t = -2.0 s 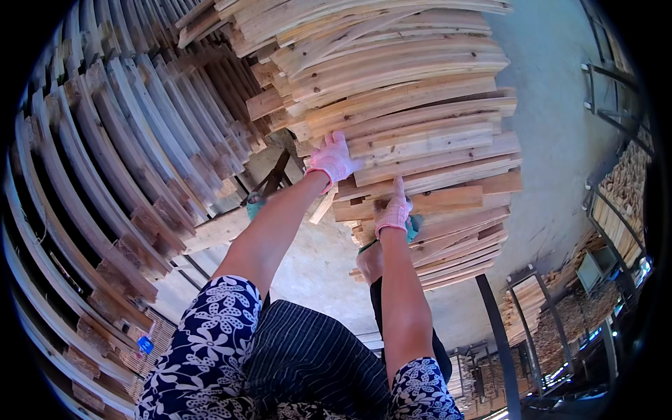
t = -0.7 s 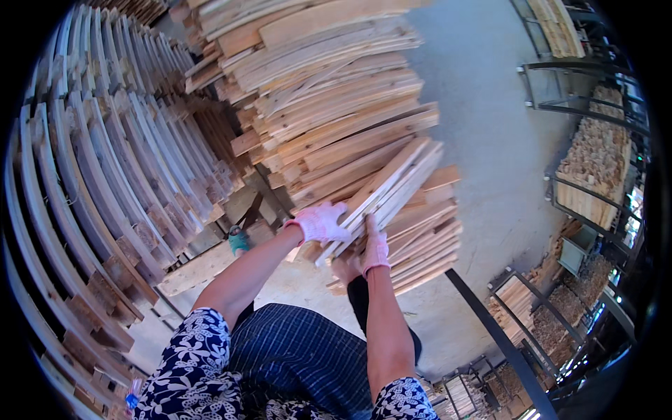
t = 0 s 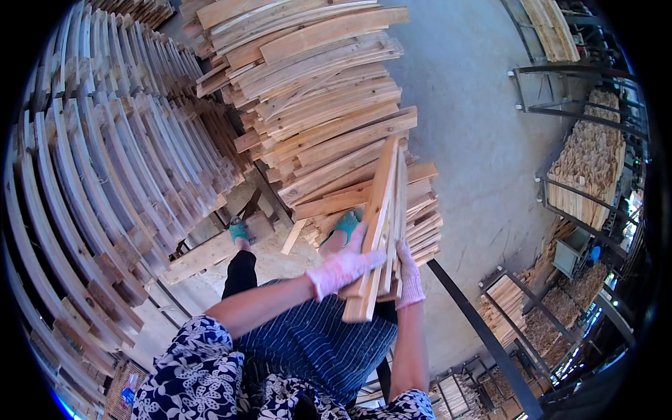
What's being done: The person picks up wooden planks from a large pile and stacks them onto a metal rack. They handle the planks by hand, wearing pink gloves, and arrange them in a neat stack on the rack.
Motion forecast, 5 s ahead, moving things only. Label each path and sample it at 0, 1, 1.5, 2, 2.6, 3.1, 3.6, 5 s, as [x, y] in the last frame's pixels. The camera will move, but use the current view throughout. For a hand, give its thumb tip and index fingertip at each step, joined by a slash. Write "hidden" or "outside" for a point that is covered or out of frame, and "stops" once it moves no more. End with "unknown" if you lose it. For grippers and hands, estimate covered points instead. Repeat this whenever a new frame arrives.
bundle of wooden planks: [384, 226] [327, 222] hidden hidden hidden hidden hidden hidden
left hand: [386, 256]/[366, 226] [314, 258]/[300, 211] unknown
right hand: [397, 244]/[391, 237] [356, 244]/[342, 231] outside/[78, 154] unknown

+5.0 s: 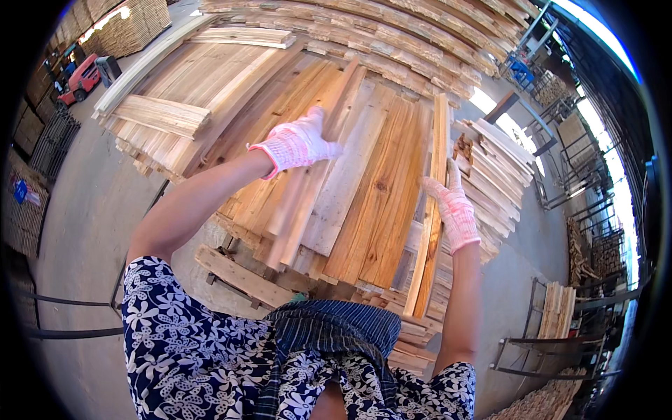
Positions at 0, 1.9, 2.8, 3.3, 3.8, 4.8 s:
bundle of wooden planks: [352, 178] hidden [282, 153] stops
thin wooden plank: [433, 205] [435, 248] [488, 193] [338, 156] [301, 115] [318, 107]
small bunch of wooden planks: [315, 168] hidden [267, 137] [314, 151] [126, 218] [241, 246]
left hand: [340, 154]/[314, 120] [268, 109]/[263, 64] [297, 89]/[266, 73] [325, 111]/[296, 102] [99, 196]/[122, 176] [232, 229]/[239, 226]
right hand: [425, 175]/[446, 152] [412, 245]/[411, 248] [471, 280]/[468, 237] [352, 222]/[352, 174] [382, 188]/[378, 139] [362, 139]/[361, 100]

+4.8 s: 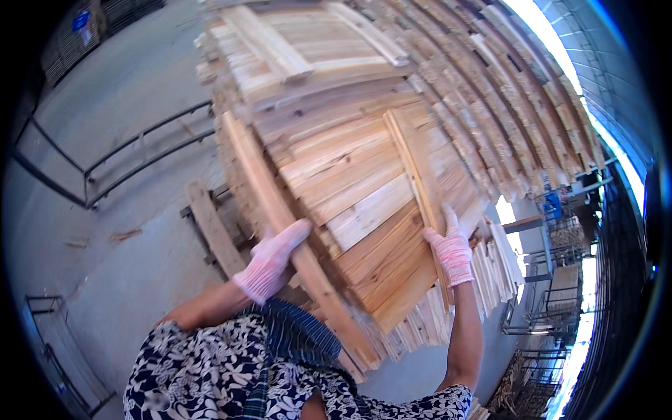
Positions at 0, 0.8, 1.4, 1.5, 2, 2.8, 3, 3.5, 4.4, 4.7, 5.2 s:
thin wooden plank: [422, 189] [420, 130] [426, 142] [439, 158] [431, 147] stops
small bunch of wooden planks: [294, 241] [281, 230] [295, 239] [299, 247] [308, 243] [327, 192] [347, 215] [347, 251] [280, 174] stops
left hand: [302, 226]/[300, 223] [298, 225]/[303, 230] [302, 223]/[305, 224] [303, 223]/[305, 226] [327, 247]/[324, 245] [350, 236]/[376, 213] [325, 215]/[362, 193] [335, 210]/[355, 188] [289, 96]/[287, 99] [292, 125]/[283, 122] [466, 274]/[457, 269]
right hand: [427, 232]/[447, 205] [439, 168]/[442, 144] [453, 208]/[472, 192] [458, 206]/[480, 196] [435, 232]/[459, 227] [367, 261]/[379, 221] [354, 250]/[364, 213] [461, 320]/[469, 312] [387, 323]/[388, 314] [417, 300]/[409, 298] [458, 282]/[458, 283]

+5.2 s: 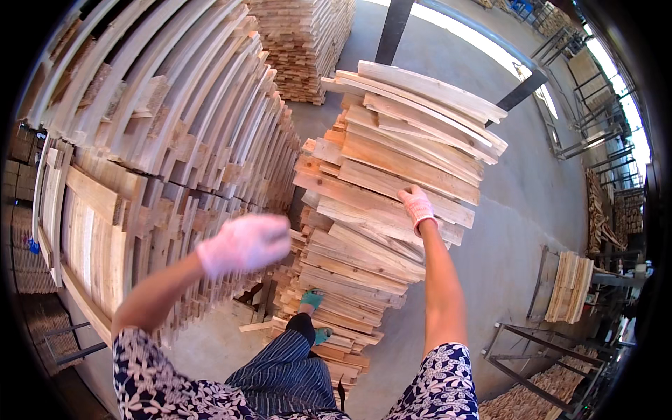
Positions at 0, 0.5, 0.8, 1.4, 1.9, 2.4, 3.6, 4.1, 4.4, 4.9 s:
large bundle of wooden planks: [420, 126] [413, 127] [413, 128] [409, 135] [409, 152] [409, 153] [406, 203] [401, 202] [408, 203] [402, 222]
left hand: [286, 243]/[275, 239] [349, 63]/[344, 64] [357, 54]/[351, 57] [352, 93]/[349, 95] [408, 97]/[406, 86] [411, 117]/[402, 114] [391, 176]/[374, 165] [385, 177]/[374, 173] [385, 182]/[368, 172] [359, 228]/[356, 230]
right hand: [397, 192]/[407, 187] [394, 191]/[415, 179] [388, 192]/[407, 180] [401, 183]/[414, 176] [407, 147]/[416, 168] [410, 147]/[421, 178] [404, 258]/[433, 266] [436, 233]/[438, 232] [395, 244]/[404, 225] [416, 253]/[405, 245]

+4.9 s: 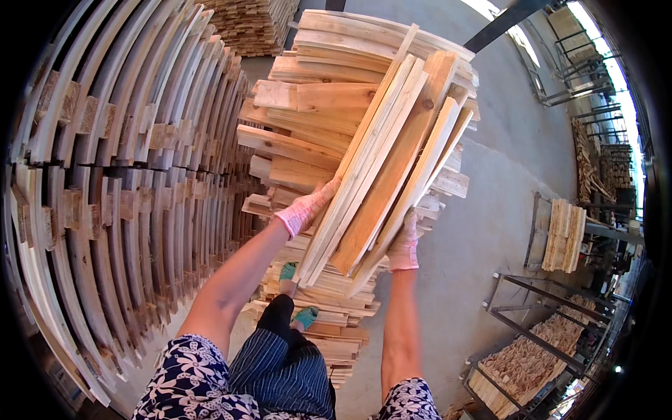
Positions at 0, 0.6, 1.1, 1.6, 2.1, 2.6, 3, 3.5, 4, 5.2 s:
large bundle of wooden planks: [388, 168] [350, 251] [313, 295] [168, 385] hidden [60, 352] [61, 358] [69, 354] [68, 346] [78, 342]
left hand: [333, 178]/[332, 182] [301, 267]/[315, 270] [250, 296]/[281, 282] [118, 398]/[133, 352] unknown
right hand: [414, 207]/[397, 196] [403, 279]/[379, 267] [384, 318]/[358, 283] outside/[231, 347] unknown

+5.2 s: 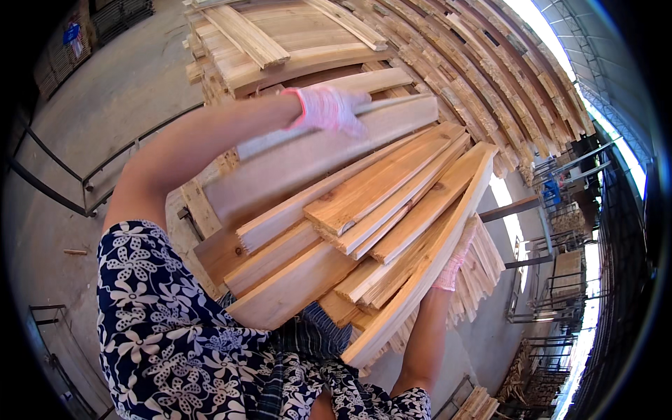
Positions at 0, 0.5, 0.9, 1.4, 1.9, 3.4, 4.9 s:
large bundle of wooden planks: [368, 231] [367, 238] [363, 225] [369, 222] [367, 236] [365, 250] [378, 247]
pale wooden plank: [320, 105] [333, 99] [333, 99] [333, 99] [351, 112] [320, 96] [320, 96]
pale wooden plank: [320, 152] [335, 142] [339, 138] [358, 147] stops
pale wooden plank: [320, 189] [319, 191] [315, 183] [315, 181] [341, 193] [323, 204] [335, 146]
left hand: [366, 142]/[363, 101] [376, 139]/[375, 124] [397, 146]/[396, 122] [408, 182]/[404, 148] [342, 104]/[357, 94] [385, 181]/[384, 146] [383, 132]/[394, 116]
right hand: [473, 218]/[454, 206] [474, 222]/[456, 210] [472, 216]/[451, 204] [472, 214]/[474, 214] [446, 230]/[475, 216] [454, 233]/[476, 219] [463, 234]/[476, 225]

